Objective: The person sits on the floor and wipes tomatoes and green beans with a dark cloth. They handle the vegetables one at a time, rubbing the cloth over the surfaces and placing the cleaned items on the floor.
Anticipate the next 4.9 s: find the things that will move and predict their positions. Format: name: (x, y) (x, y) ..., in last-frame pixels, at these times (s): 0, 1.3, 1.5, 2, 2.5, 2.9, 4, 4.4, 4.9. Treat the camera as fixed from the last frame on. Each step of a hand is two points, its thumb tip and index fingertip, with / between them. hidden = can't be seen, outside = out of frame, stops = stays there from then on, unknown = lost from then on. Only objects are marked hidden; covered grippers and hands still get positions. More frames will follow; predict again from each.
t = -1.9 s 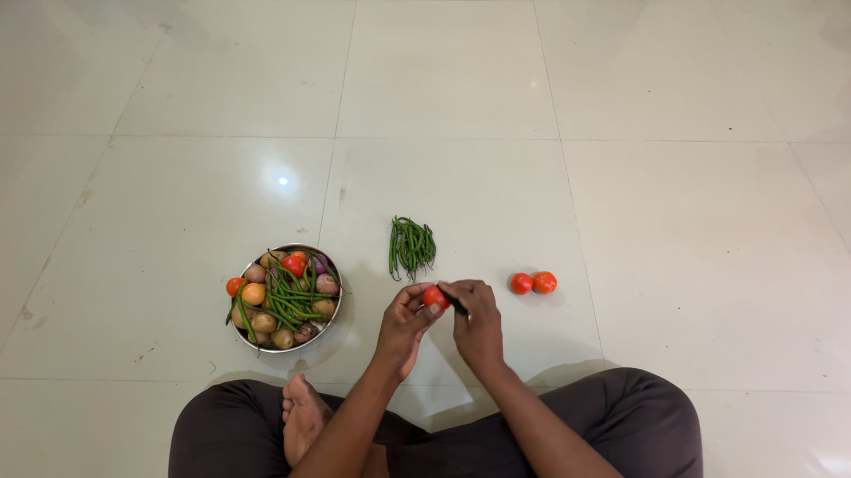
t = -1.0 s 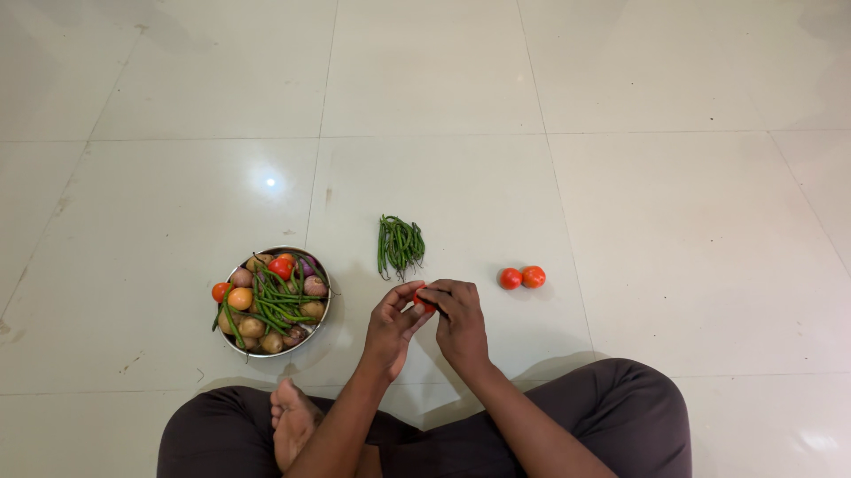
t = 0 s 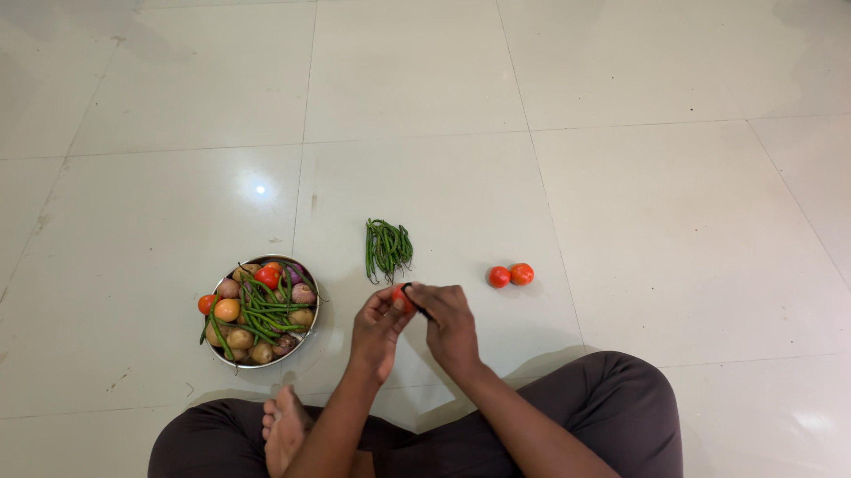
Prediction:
small dark cloth: (414, 299) (426, 296) (423, 294) (422, 297) (412, 307) (434, 292) (429, 292) (428, 294) (423, 297)
left hand: (400, 299)/(401, 288) (412, 305)/(414, 291) (404, 301)/(406, 287) (402, 298)/(403, 281) (383, 293)/(384, 278) (401, 298)/(398, 276) (403, 299)/(401, 279) (407, 308)/(407, 285) (411, 308)/(411, 288)
right hand: (431, 310)/(411, 289) (441, 306)/(420, 286) (438, 307)/(420, 284) (434, 306)/(419, 286) (427, 319)/(406, 294) (438, 300)/(426, 279) (435, 301)/(421, 276) (439, 305)/(418, 278) (429, 311)/(409, 290)

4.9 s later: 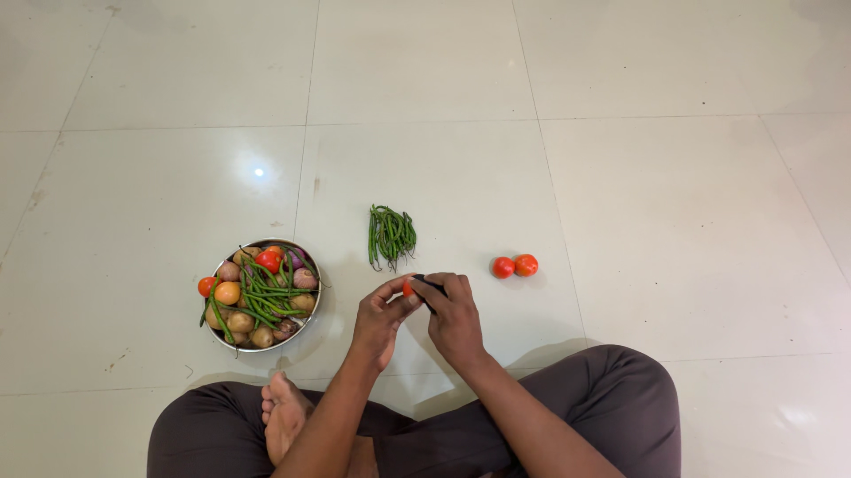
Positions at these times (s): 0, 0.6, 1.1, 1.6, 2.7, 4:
left hand: (415, 298)/(415, 278) (413, 299)/(410, 282) (411, 295)/(406, 279) (386, 279)/(401, 275) (402, 289)/(409, 268) (412, 307)/(407, 275)
right hand: (433, 301)/(414, 280) (433, 298)/(416, 279) (432, 300)/(414, 280) (430, 302)/(409, 279) (439, 292)/(420, 264) (436, 293)/(421, 271)

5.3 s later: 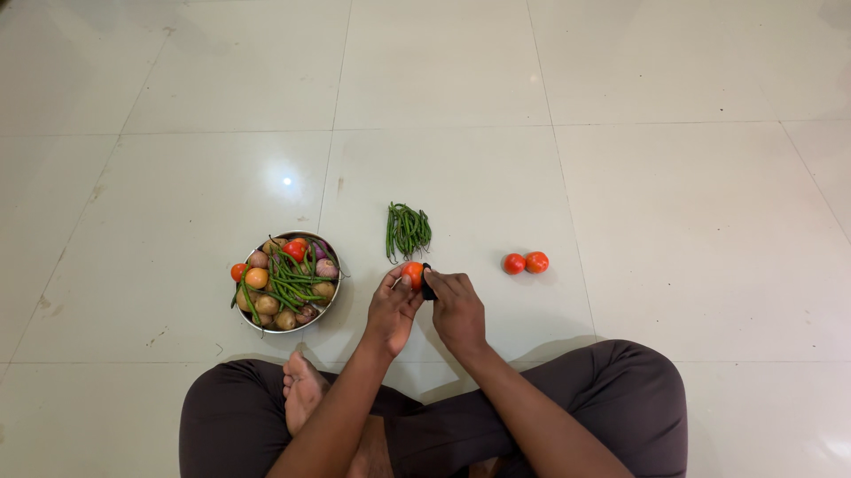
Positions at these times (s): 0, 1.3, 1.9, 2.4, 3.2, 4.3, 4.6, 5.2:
red tomato: (414, 275) hidden (525, 236) (521, 246) stops
small dark cloth: (428, 283) hidden (412, 309) (417, 300) (414, 401) (736, 256) (808, 270) (824, 262)
left hand: (406, 275)/(410, 264) (524, 248)/(530, 241) (544, 273)/(535, 246) (650, 301)/(611, 306) (390, 405)/(377, 405) (250, 266)/(241, 265) (268, 273)/(251, 290) (278, 290)/(244, 294)
right hand: (441, 293)/(427, 271) (418, 319)/(417, 321) (415, 319)/(417, 311) (432, 305)/(418, 301) (428, 412)/(412, 413) (733, 277)/(733, 244) (798, 289)/(801, 257) (824, 282)/(809, 251)

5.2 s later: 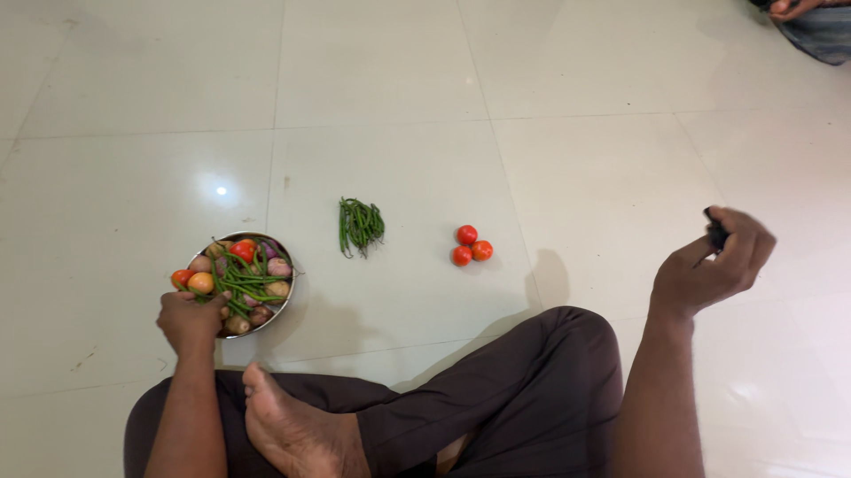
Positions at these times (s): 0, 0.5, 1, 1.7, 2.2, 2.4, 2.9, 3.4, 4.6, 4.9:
small dark cloth: (717, 231) (705, 187) outside (426, 308) (426, 303) (427, 304) (484, 240) hidden (413, 293) (423, 285)
small bunch of green beans: (199, 297) (205, 295) (189, 294) (196, 277) (209, 270) (216, 268) (207, 272) (193, 251) (393, 283) (379, 274)
left hand: (227, 294)/(188, 300) (217, 286)/(194, 293) (192, 289)/(179, 297) (200, 272)/(189, 278) (225, 269)/(207, 266) (231, 267)/(214, 263) (224, 276)/(203, 264) (207, 258)/(200, 253) (400, 300)/(405, 281) (384, 288)/(394, 284)
right hand: (718, 248)/(705, 222) (737, 200)/(729, 166) outside (435, 311)/(423, 305) (433, 302)/(417, 299) (434, 302)/(419, 299) (491, 237)/(478, 238) (484, 241)/(471, 223) (393, 292)/(394, 292) (407, 275)/(411, 268)

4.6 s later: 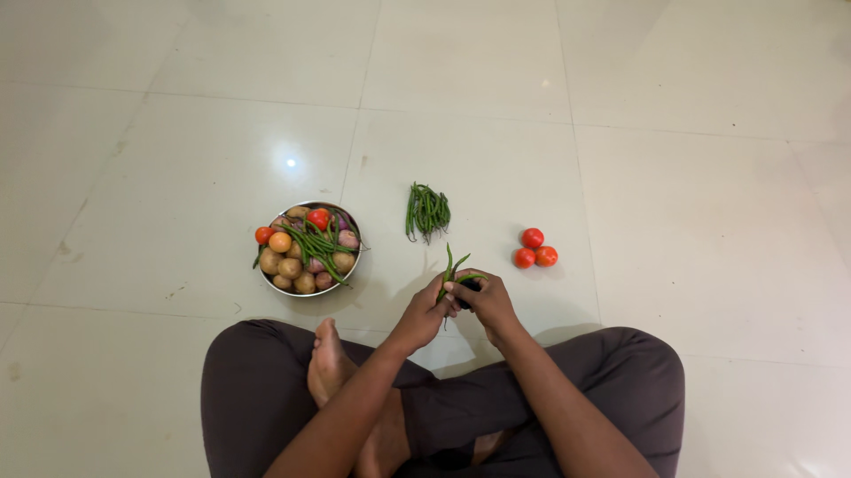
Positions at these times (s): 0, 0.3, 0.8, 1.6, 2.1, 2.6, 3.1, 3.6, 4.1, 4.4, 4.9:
small dark cloth: (467, 288) (477, 282) (445, 386) outside (474, 284) (482, 279) (481, 270) (563, 239) (453, 260) (454, 264) (483, 256)
small bunch of green beans: (449, 276) (435, 265) (407, 266) (420, 268) (436, 269) (432, 269) (437, 270) (414, 259) (435, 255) (433, 255) (443, 272)
left hand: (451, 294)/(459, 276) (435, 279)/(446, 276) (410, 272)/(421, 273) (426, 276)/(431, 273) (449, 282)/(449, 275) (421, 269)/(430, 271) (447, 279)/(454, 283) (421, 267)/(432, 273) (440, 270)/(448, 277) (440, 271)/(448, 279) (450, 284)/(453, 290)
right hand: (446, 285)/(447, 285) (462, 270)/(467, 263) (440, 411)/(430, 411) outside (472, 273)/(466, 271) (469, 267)/(466, 269) (476, 259)/(470, 251) (564, 248)/(575, 224) (466, 266)/(460, 262) (466, 266)/(460, 255) (479, 256)/(487, 239)

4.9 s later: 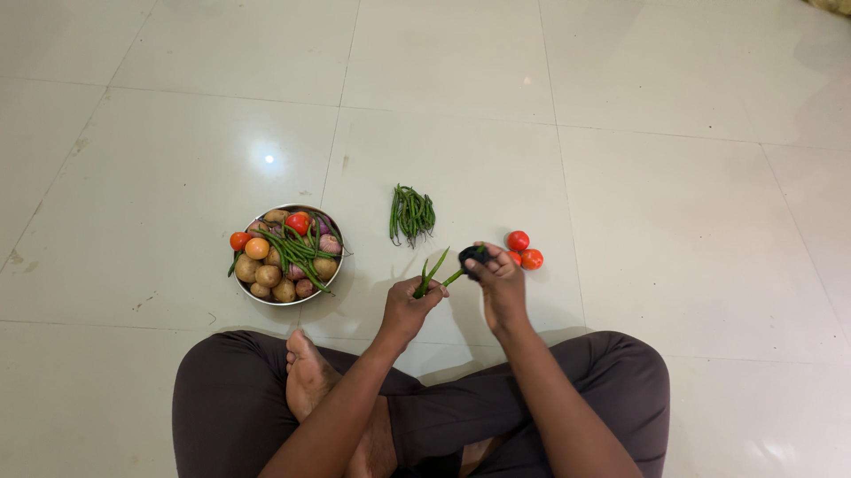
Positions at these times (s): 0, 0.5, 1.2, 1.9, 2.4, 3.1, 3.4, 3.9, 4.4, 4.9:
small dark cloth: (473, 260) (445, 278) (462, 266) (485, 254) (475, 257) (454, 275) (454, 270) (466, 271) stops
right hand: (470, 261)/(477, 243) (445, 282)/(443, 271) (461, 267)/(463, 254) (487, 254)/(489, 245) (474, 256)/(474, 246) (459, 266)/(452, 264) (463, 262)/(450, 262) (472, 260)/(459, 262) (477, 258)/(465, 258) (459, 266)/(458, 260)

